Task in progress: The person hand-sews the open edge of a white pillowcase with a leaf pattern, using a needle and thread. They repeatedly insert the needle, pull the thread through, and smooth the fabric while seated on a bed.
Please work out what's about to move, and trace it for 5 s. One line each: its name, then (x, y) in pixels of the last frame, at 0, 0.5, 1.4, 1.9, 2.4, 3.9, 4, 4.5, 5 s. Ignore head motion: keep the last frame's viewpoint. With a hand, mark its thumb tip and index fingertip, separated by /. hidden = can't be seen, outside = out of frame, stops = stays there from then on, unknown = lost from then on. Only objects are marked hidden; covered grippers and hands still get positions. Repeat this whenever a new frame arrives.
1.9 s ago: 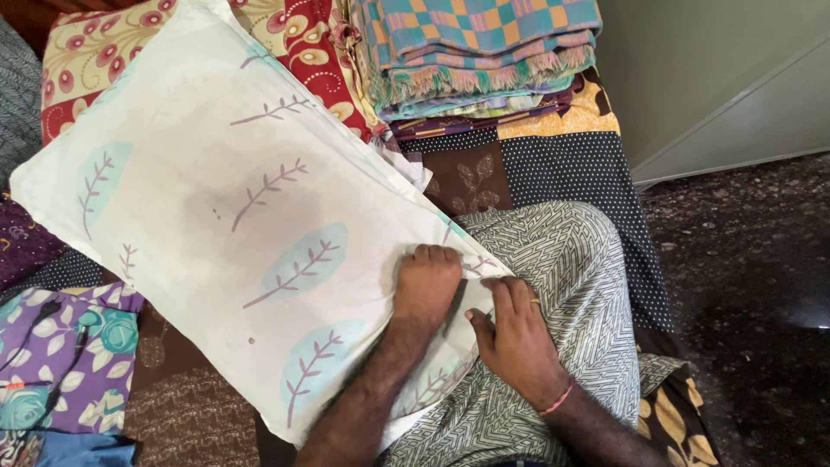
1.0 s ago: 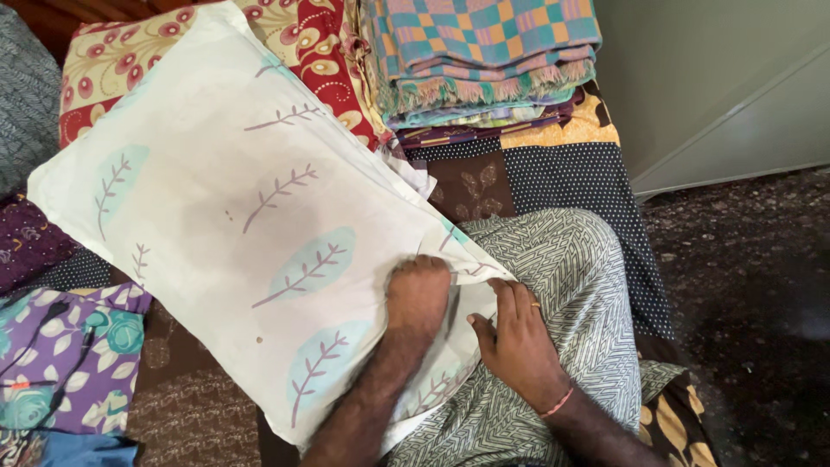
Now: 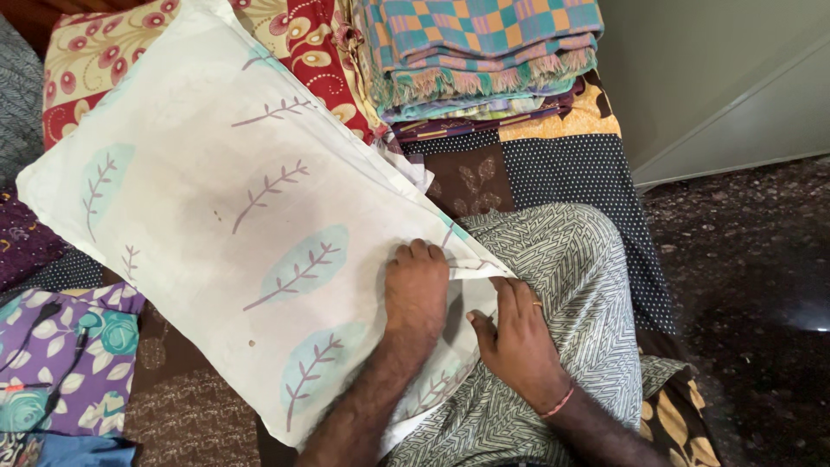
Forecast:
right hand: (476, 316)/(498, 277) (474, 322)/(480, 290) (472, 319)/(485, 289) (475, 319)/(485, 287) (474, 317)/(489, 283) (476, 320)/(494, 283) (477, 317)/(502, 281) (473, 320)/(479, 287) (475, 322)/(480, 291)

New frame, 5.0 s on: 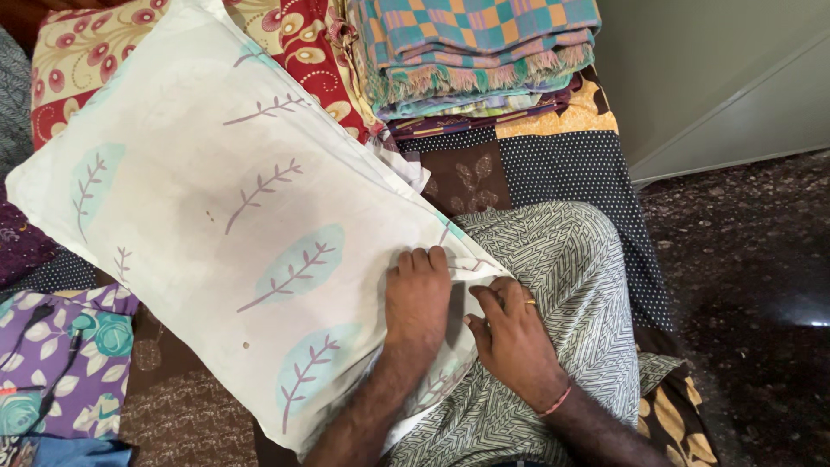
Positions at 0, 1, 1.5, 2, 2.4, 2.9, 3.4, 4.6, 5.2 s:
left hand: (433, 278)/(430, 265) (427, 265)/(423, 256) (440, 279)/(436, 261) (434, 268)/(431, 254) (437, 269)/(434, 257) (442, 280)/(438, 265) (434, 270)/(431, 257) (434, 269)/(433, 262) (441, 311)/(428, 286)
right hand: (473, 322)/(478, 291) (471, 316)/(493, 274) (475, 320)/(480, 284) (473, 316)/(490, 280) (472, 315)/(488, 282) (474, 322)/(486, 286) (472, 316)/(488, 282) (472, 317)/(492, 280) (473, 321)/(479, 292)

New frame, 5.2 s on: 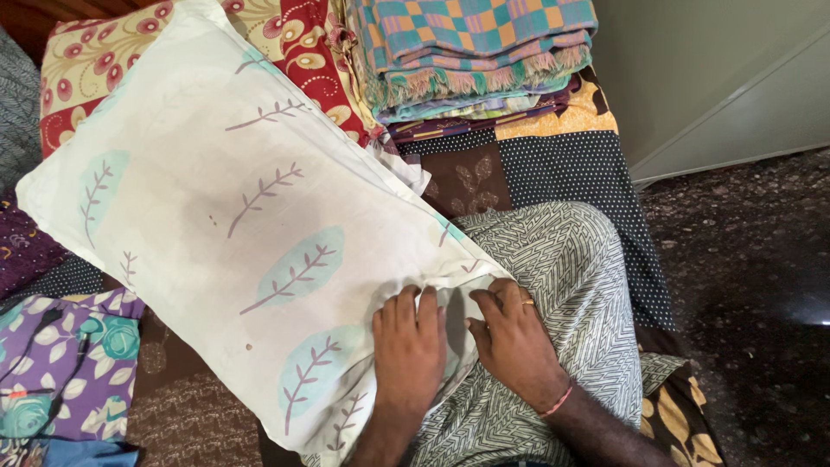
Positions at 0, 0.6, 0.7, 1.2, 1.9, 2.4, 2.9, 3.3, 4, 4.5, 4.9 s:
left hand: (440, 314)/(428, 290) (420, 328)/(403, 311) (425, 327)/(412, 309) (437, 290)/(434, 271) (443, 283)/(440, 269) (433, 299)/(430, 268) (446, 290)/(448, 268) (445, 270)/(447, 260) (452, 311)/(446, 272) (437, 277)/(434, 260) (456, 275)/(444, 257)

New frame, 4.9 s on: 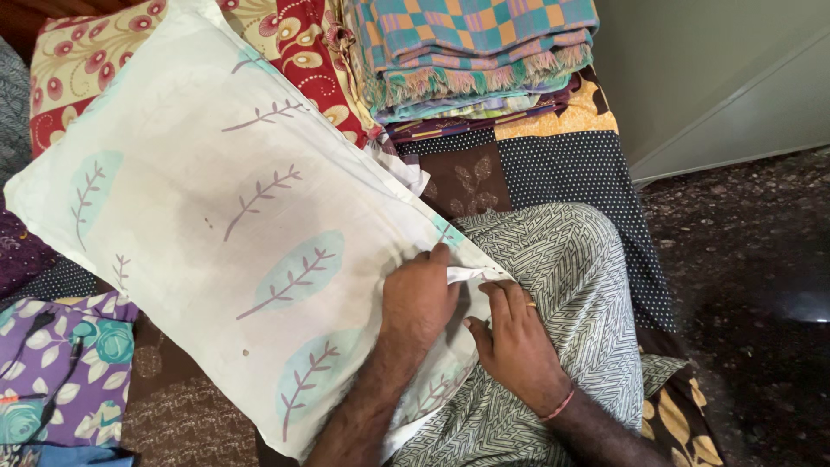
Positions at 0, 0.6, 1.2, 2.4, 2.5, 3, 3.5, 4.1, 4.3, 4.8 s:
left hand: (453, 276)/(441, 258) (450, 287)/(454, 262) (425, 281)/(424, 268) (438, 278)/(432, 259) (454, 284)/(439, 258) (424, 274)/(422, 262) (434, 273)/(433, 269) (446, 305)/(439, 263) (443, 296)/(428, 265) (438, 289)/(433, 269)

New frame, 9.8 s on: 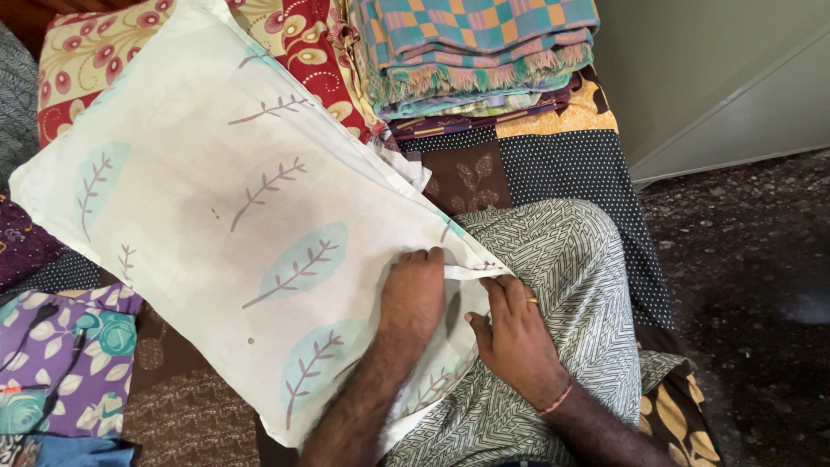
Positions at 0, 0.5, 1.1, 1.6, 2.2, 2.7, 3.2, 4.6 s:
left hand: (433, 276)/(434, 264) (440, 276)/(439, 256) (430, 278)/(431, 263) (439, 284)/(432, 264) (429, 302)/(423, 282) (438, 283)/(436, 272) (428, 320)/(439, 296) (431, 281)/(428, 279)

